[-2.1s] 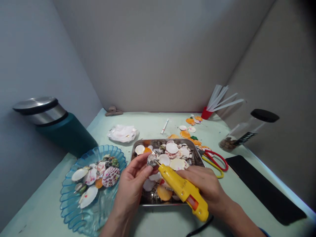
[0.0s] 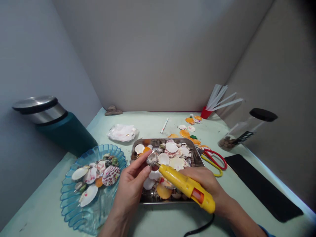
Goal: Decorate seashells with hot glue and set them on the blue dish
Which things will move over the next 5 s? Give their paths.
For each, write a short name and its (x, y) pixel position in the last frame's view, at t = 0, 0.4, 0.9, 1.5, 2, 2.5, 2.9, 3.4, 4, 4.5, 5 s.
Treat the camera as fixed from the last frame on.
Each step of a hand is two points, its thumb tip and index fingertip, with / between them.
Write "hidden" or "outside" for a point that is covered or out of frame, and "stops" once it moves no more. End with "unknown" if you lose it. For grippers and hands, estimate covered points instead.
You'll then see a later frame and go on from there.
yellow hot glue gun: (187, 186) (184, 187) (183, 187) stops
right hand: (183, 197)/(177, 184) (180, 195)/(175, 180) (179, 194)/(174, 179) (179, 194)/(175, 177) (178, 194)/(175, 178) (178, 194)/(174, 177) (177, 193)/(174, 177) (176, 188)/(174, 180) (178, 188)/(177, 182) (178, 190)/(175, 181) (179, 192)/(175, 179)

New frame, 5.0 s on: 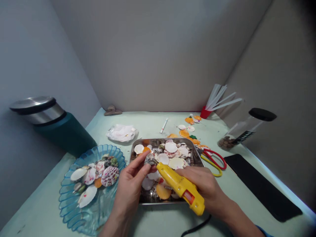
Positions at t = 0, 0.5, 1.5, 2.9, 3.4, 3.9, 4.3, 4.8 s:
yellow hot glue gun: (181, 185) (181, 185) (183, 183) (182, 185) (182, 185) (182, 185) (184, 182) (185, 172)
right hand: (178, 192)/(175, 180) (177, 192)/(174, 179) (180, 189)/(178, 184) (178, 193)/(175, 185) (177, 193)/(174, 183) (177, 193)/(175, 183) (181, 190)/(177, 186) (178, 182)/(179, 183)

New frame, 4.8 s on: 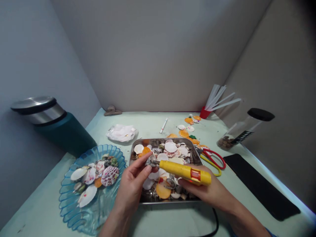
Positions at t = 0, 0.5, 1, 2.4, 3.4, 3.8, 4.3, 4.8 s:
yellow hot glue gun: (185, 172) (185, 169) (182, 181) (182, 184) (183, 185) (183, 186) (182, 184) (182, 187)
right hand: (178, 181)/(178, 182) (178, 183)/(171, 171) (178, 186)/(175, 185) (175, 193)/(173, 184) (177, 191)/(175, 183) (175, 190)/(172, 183) (179, 194)/(174, 181) (176, 192)/(173, 182)

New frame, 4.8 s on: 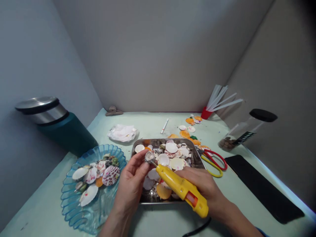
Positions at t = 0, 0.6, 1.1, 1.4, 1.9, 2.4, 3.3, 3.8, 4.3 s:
yellow hot glue gun: (183, 188) (187, 177) (184, 172) (183, 172) (180, 176) (196, 159) (196, 165) (201, 156) (194, 172)
small gray spiral seashell: (150, 157) (144, 156) (142, 160) (143, 162) (156, 166) (152, 162) (153, 159) (163, 150) (156, 153)
left hand: (148, 161)/(147, 151) (144, 160)/(142, 149) (141, 164)/(144, 152) (142, 163)/(147, 154) (153, 166)/(158, 165) (154, 168)/(150, 154) (152, 158)/(151, 152) (163, 149)/(161, 146) (158, 155)/(154, 147)
right hand: (176, 193)/(173, 183) (184, 179)/(178, 175) (184, 178)/(178, 171) (185, 178)/(178, 168) (181, 180)/(176, 169) (185, 172)/(181, 168) (185, 176)/(183, 169) (191, 168)/(187, 167) (187, 178)/(187, 179)

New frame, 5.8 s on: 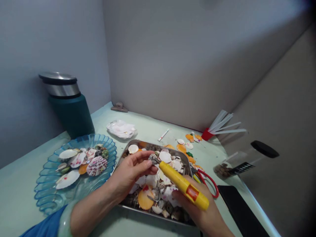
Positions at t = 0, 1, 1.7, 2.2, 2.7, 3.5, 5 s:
yellow hot glue gun: (183, 184) (178, 195) stops
right hand: (174, 191)/(173, 191) (174, 200)/(170, 191) (172, 202)/(171, 196) (173, 204)/(171, 195) (172, 206)/(170, 192) (173, 200)/(173, 197) (173, 202)/(175, 202)

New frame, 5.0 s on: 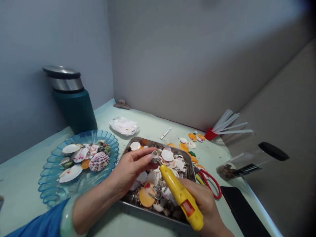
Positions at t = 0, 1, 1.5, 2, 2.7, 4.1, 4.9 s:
yellow hot glue gun: (181, 195) (181, 196) (180, 196) (181, 197) (188, 194) stops
left hand: (154, 155)/(158, 149) (155, 155)/(159, 149) (157, 158)/(159, 150) (158, 163)/(161, 151) (156, 159)/(161, 151) stops
right hand: (176, 201)/(177, 201) (176, 203)/(175, 196) (175, 203)/(174, 198) (177, 203)/(177, 201) (177, 195)/(175, 196) stops

